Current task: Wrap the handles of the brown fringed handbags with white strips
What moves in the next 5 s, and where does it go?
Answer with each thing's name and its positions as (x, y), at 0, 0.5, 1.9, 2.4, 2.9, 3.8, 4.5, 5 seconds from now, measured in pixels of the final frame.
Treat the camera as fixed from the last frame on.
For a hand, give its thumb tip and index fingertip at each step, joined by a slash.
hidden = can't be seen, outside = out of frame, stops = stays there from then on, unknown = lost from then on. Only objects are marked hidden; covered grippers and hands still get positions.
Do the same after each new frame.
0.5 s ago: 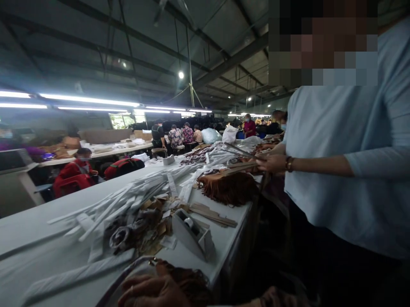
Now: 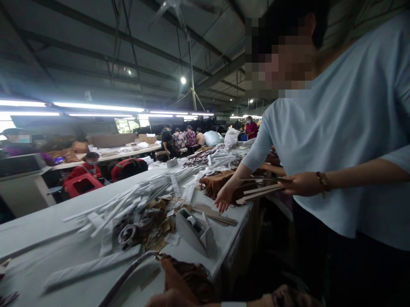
brown fringed handbag: (183, 280) outside outside (168, 278) outside outside outside outside
right hand: (166, 279)/(157, 304) outside unknown

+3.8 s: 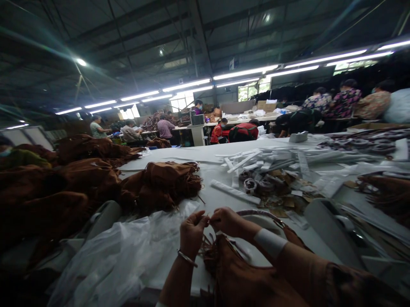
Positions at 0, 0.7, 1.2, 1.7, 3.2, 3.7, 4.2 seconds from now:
brown fringed handbag: (243, 281) (247, 279) (245, 276) (253, 285) (306, 253) (283, 222) (287, 230)
coiled strap wrapped in white: (250, 185) (250, 185) (250, 185) (250, 185) (250, 185) (249, 180) (251, 173)
left hand: (209, 217)/(206, 212) (211, 228)/(216, 225) (221, 222)/(219, 227) unknown
right hand: (214, 224)/(217, 232) (221, 223)/(217, 224) (221, 213)/(215, 207) (264, 254)/(258, 247) (257, 207)/(255, 207) (252, 189)/(248, 182) (261, 180)/(255, 176)

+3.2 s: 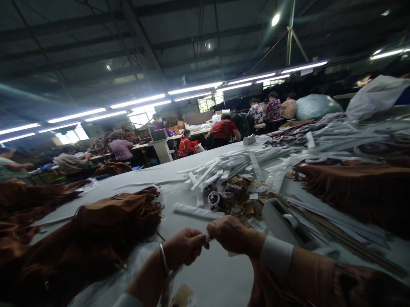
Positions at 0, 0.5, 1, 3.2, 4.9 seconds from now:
brown fringed handbag: (266, 288) (240, 252) (246, 260) outside hidden
coiled strap wrapped in white: (214, 199) (212, 197) (207, 194) hidden hidden
left hand: (208, 235)/(206, 249) (202, 238)/(199, 253) (200, 238)/(198, 251) (205, 272)/(205, 269) unknown
right hand: (215, 237)/(213, 237) (215, 206)/(211, 199) (216, 200)/(210, 196) (210, 266)/(201, 258) (313, 214)/(316, 218)

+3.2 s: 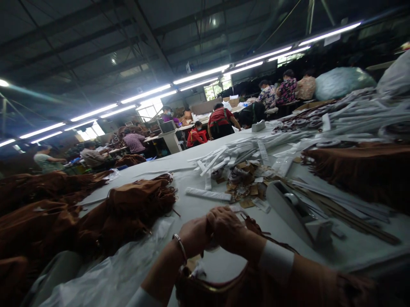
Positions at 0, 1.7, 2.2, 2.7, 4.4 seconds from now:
brown fringed handbag: (234, 292) hidden hidden hidden (225, 298)
right hand: (217, 228)/(210, 222) (315, 193)/(318, 196) (320, 205)/(319, 206) (299, 188)/(294, 191) (213, 244)/(211, 228)

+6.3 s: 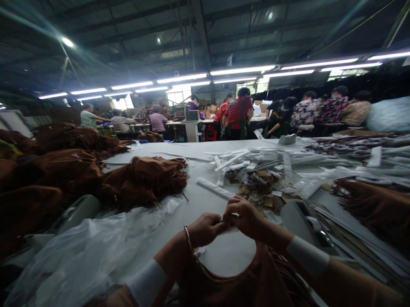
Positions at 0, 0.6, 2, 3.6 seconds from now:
brown fringed handbag: (237, 290) (237, 290) (277, 278) (237, 290)
coiled strap wrapped in white: (231, 224) (230, 225) (229, 217) (234, 216)
left hand: (230, 225)/(223, 233) (232, 230)/(226, 237) (230, 218)/(226, 221) (222, 223)/(222, 227)
right hand: (226, 217)/(226, 222) (225, 217)/(232, 225) (352, 248)/(349, 255) unknown

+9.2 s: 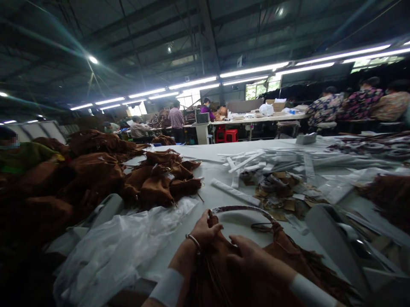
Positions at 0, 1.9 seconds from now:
right hand: (231, 254)/(228, 243) (299, 191)/(300, 190)

